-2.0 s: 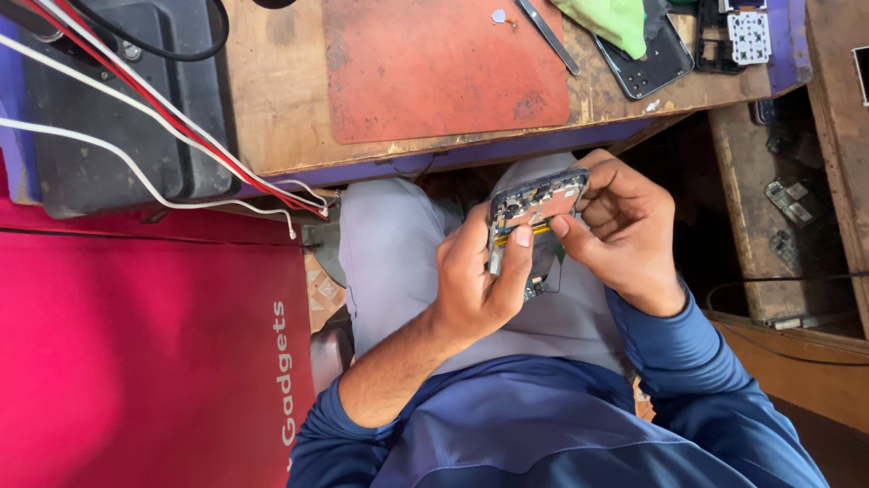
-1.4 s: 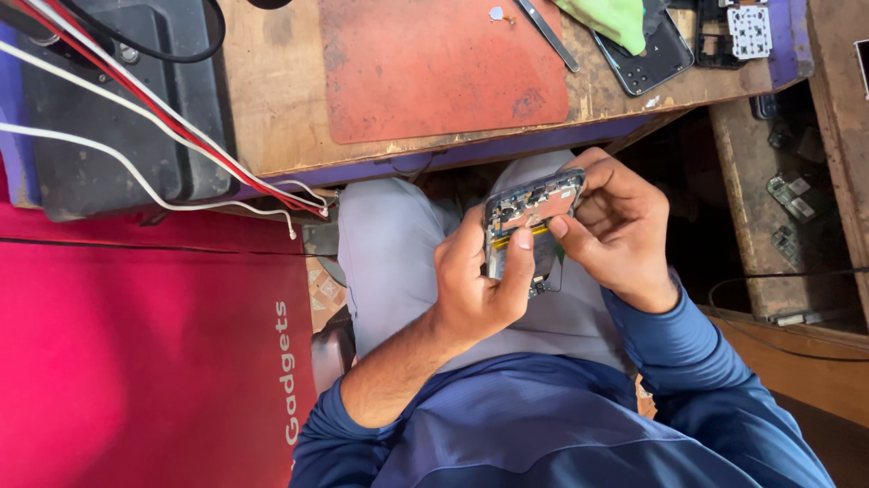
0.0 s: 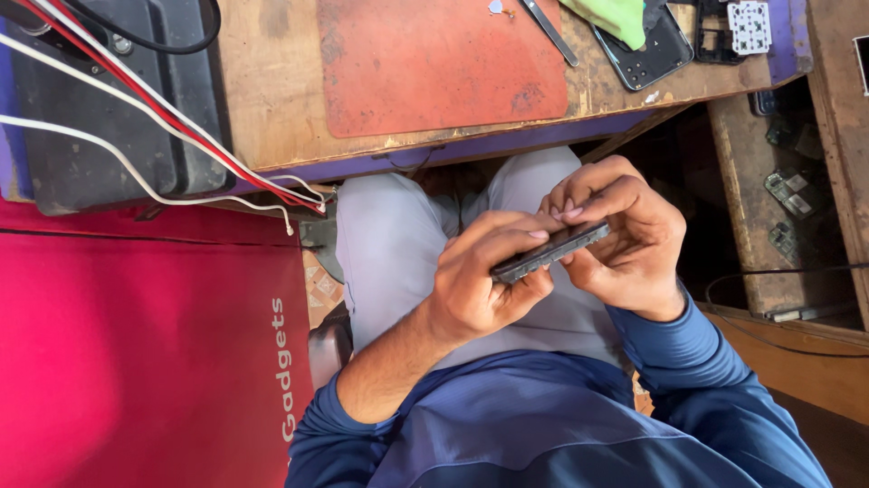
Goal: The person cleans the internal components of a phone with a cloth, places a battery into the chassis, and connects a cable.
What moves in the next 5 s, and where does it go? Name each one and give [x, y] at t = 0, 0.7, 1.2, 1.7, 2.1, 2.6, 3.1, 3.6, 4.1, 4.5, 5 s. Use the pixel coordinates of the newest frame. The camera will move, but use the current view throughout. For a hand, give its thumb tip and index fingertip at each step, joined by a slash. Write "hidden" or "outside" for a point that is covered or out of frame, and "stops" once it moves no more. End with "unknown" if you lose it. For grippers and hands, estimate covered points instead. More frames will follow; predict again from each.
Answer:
opened smartphone with exposed battery: [549, 252] [539, 232] [507, 209] [474, 189] [463, 215] [458, 223] [453, 249] [501, 224] [498, 219] stops
left hand: [558, 263]/[536, 232] [536, 237]/[524, 212] [471, 180]/[487, 153] [365, 174]/[462, 117] [385, 187]/[444, 133] [381, 249]/[420, 165] [399, 245]/[404, 201] [516, 228]/[477, 205] [515, 225]/[481, 199] [520, 229]/[482, 196] [517, 233]/[479, 202]
right hand: [559, 248]/[576, 218] [552, 228]/[580, 207] [564, 234]/[578, 157] [525, 248]/[495, 215] [518, 259]/[539, 226] [528, 253]/[532, 259] [500, 283]/[518, 276] [536, 243]/[534, 244] [538, 246]/[543, 245] [539, 250]/[551, 249] [535, 256]/[549, 251]

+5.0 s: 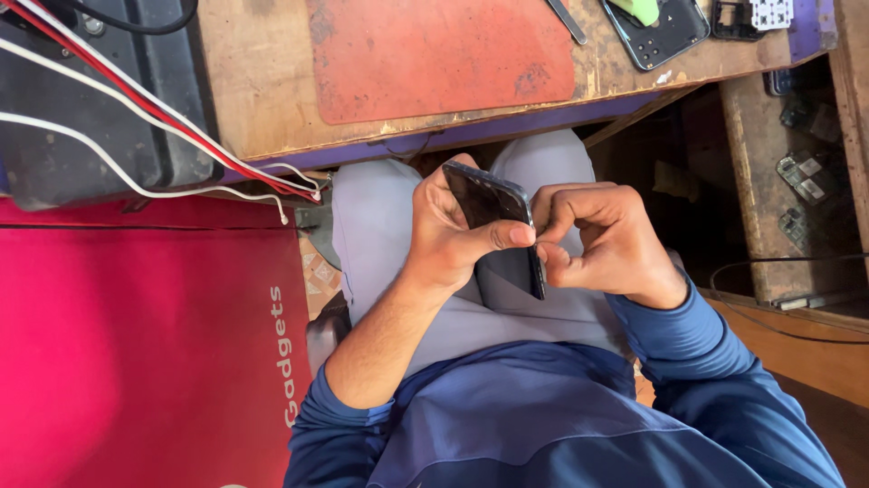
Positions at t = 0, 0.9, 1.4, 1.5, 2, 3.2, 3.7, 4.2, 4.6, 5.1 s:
opened smartphone with exposed battery: [500, 221] [500, 222] [501, 222] [501, 222] [502, 223] [499, 220] [496, 221] [496, 219] [498, 218] [477, 211]
left hand: [525, 232]/[484, 198] [527, 233]/[485, 201] [530, 233]/[485, 205] [530, 234]/[485, 204] [530, 233]/[487, 206] [528, 229]/[482, 205] [524, 228]/[479, 207] [524, 227]/[481, 206] [527, 226]/[487, 204] [496, 182]/[472, 159]
right hand: [544, 255]/[560, 251] [547, 257]/[564, 251] [549, 257]/[565, 252] [549, 256]/[565, 252] [549, 256]/[565, 252] [551, 255]/[565, 250] [548, 254]/[560, 249] [547, 254]/[559, 249] [549, 252]/[559, 249] [507, 253]/[509, 223]

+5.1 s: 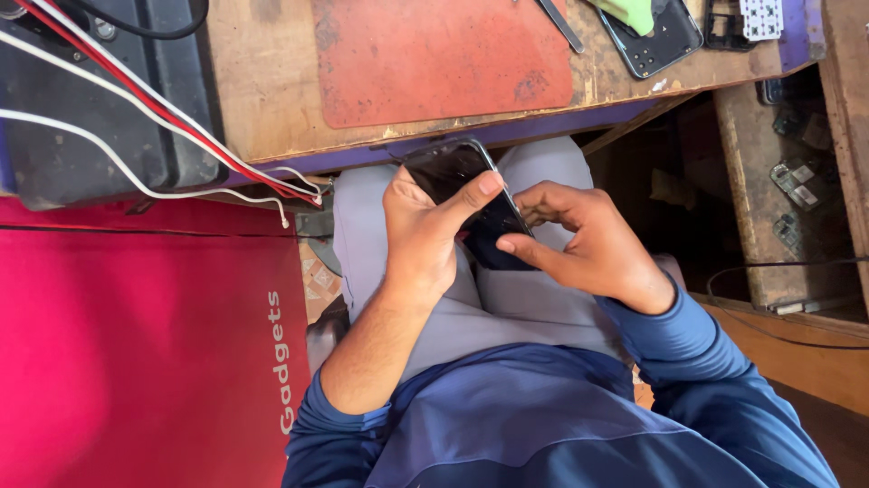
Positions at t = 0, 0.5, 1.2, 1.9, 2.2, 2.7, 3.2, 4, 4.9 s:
opened smartphone with exposed battery: [478, 209] [500, 186] [553, 234] [536, 231] [542, 237] [538, 241] [542, 239] [556, 247] [555, 264]
left hand: [497, 181]/[473, 159] [465, 189]/[457, 131] [433, 164]/[492, 124] [511, 198]/[563, 183] [507, 221]/[570, 196] [508, 240]/[566, 199] [508, 212]/[568, 197] [553, 235]/[588, 209] [549, 227]/[569, 228]
right hand: [506, 250]/[509, 221] [531, 222]/[543, 228] [571, 206]/[605, 208] [585, 170]/[598, 150] [597, 170]/[610, 156] [583, 174]/[594, 154] [590, 167]/[595, 156] [604, 175]/[616, 166] [569, 220]/[575, 213]

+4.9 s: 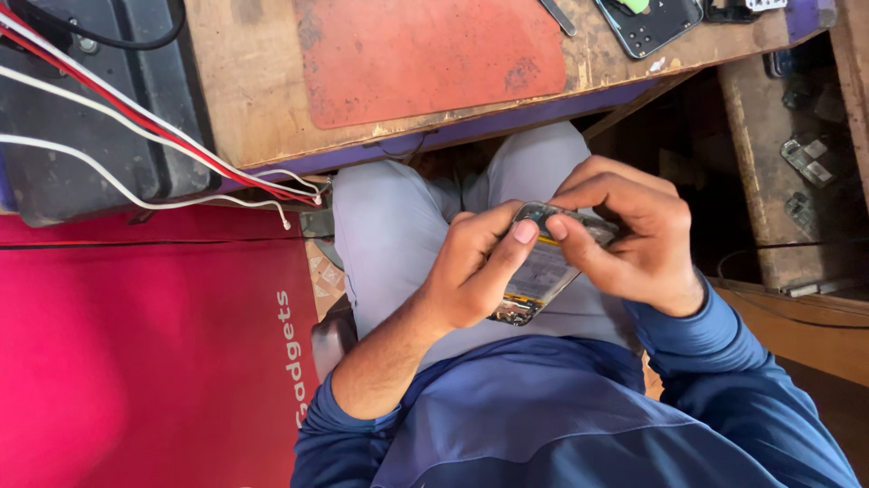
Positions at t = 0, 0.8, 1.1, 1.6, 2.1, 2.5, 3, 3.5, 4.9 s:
opened smartphone with exposed battery: [540, 264] [532, 259] [535, 257] [422, 285] [271, 364] [241, 365] [243, 360] [243, 364] [245, 368]
thick white charging cable: [117, 186] [117, 186] [117, 186] [117, 186] [117, 186] [117, 186] [117, 186] [117, 186] [157, 215]
thin white cable: [163, 122] [163, 122] [163, 122] [163, 122] [163, 122] [163, 122] [163, 122] [184, 205] [240, 173]
left hand: [531, 226]/[554, 226] [513, 225]/[531, 230] [518, 226]/[535, 229] [404, 233]/[429, 240] [231, 326]/[253, 320] [199, 329]/[221, 322] [201, 328]/[223, 322] [202, 329]/[225, 325] [209, 334]/[230, 332]
right hand: [553, 218]/[559, 210] [548, 227]/[553, 211] [553, 213]/[553, 202] [488, 198]/[476, 194] [255, 270]/[243, 253] [219, 262]/[198, 250] [208, 260]/[205, 208] [197, 247]/[210, 256] [189, 260]/[191, 270]

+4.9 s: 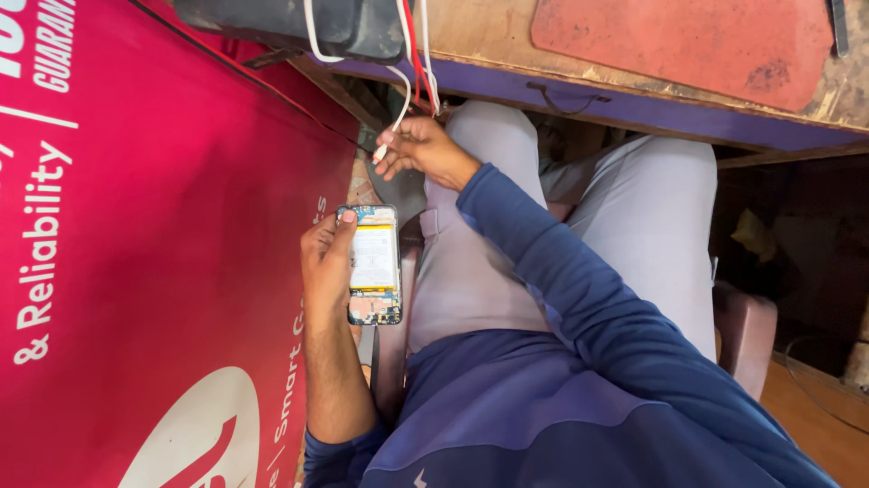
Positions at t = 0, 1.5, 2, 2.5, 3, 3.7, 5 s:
opened smartphone with exposed battery: [371, 264] [529, 344] [536, 342] [616, 392] [698, 455] outside outside
thick white charging cable: [369, 62] [619, 120] [621, 117] [501, 103] [491, 193] [422, 299] [559, 447]
left hand: [350, 215]/[366, 221] [546, 293]/[532, 300] [548, 289]/[536, 298] [625, 300]/[654, 311] [711, 327]/[767, 351] [679, 409]/[770, 464] outside
right hand: [368, 127]/[360, 139] [585, 288]/[572, 279] [594, 288]/[571, 270] [650, 275]/[644, 247] [691, 298]/[711, 272] [682, 337]/[706, 307] [688, 344]/[701, 317]

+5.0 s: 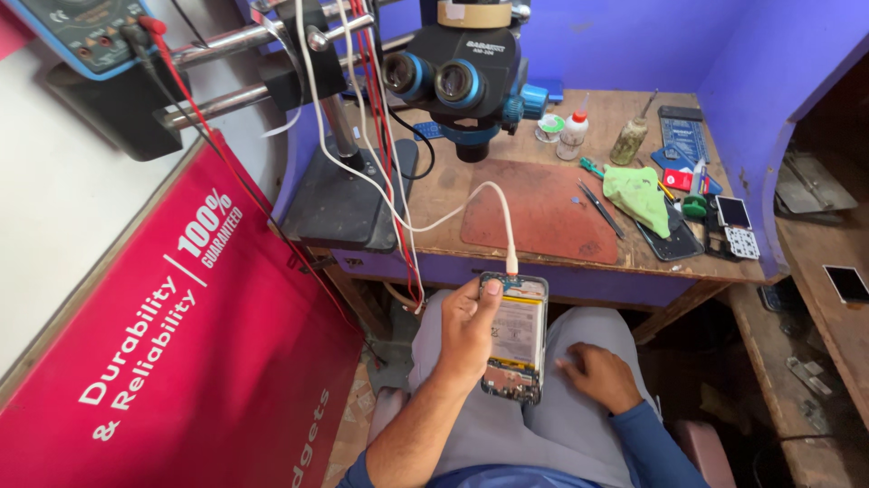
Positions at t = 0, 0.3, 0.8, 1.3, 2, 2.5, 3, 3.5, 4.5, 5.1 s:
opened smartphone with exposed battery: [515, 336] [539, 321] [560, 326] [553, 337] [556, 345] [543, 345] [513, 334] [496, 320] [507, 296] [508, 290]
thick white charging cable: [396, 217] [420, 214] [441, 213] [427, 207] [423, 206] [418, 212] [411, 212] [423, 217] [386, 236] [388, 235]
left hand: [495, 282]/[518, 290] [520, 278]/[539, 280] [532, 287]/[554, 286] [535, 299]/[546, 296] [539, 302]/[550, 301] [521, 288]/[537, 287] [496, 275]/[520, 283] [493, 269]/[506, 269] [472, 266]/[499, 252] [471, 262]/[492, 257]
right hand: [553, 358]/[565, 350] [598, 344]/[559, 332] [569, 353]/[558, 342] [558, 362]/[561, 364] [562, 371]/[557, 365] [599, 369]/[569, 342] [590, 316]/[583, 313] [570, 314]/[570, 313] [565, 320]/[569, 316] [562, 321]/[569, 317]

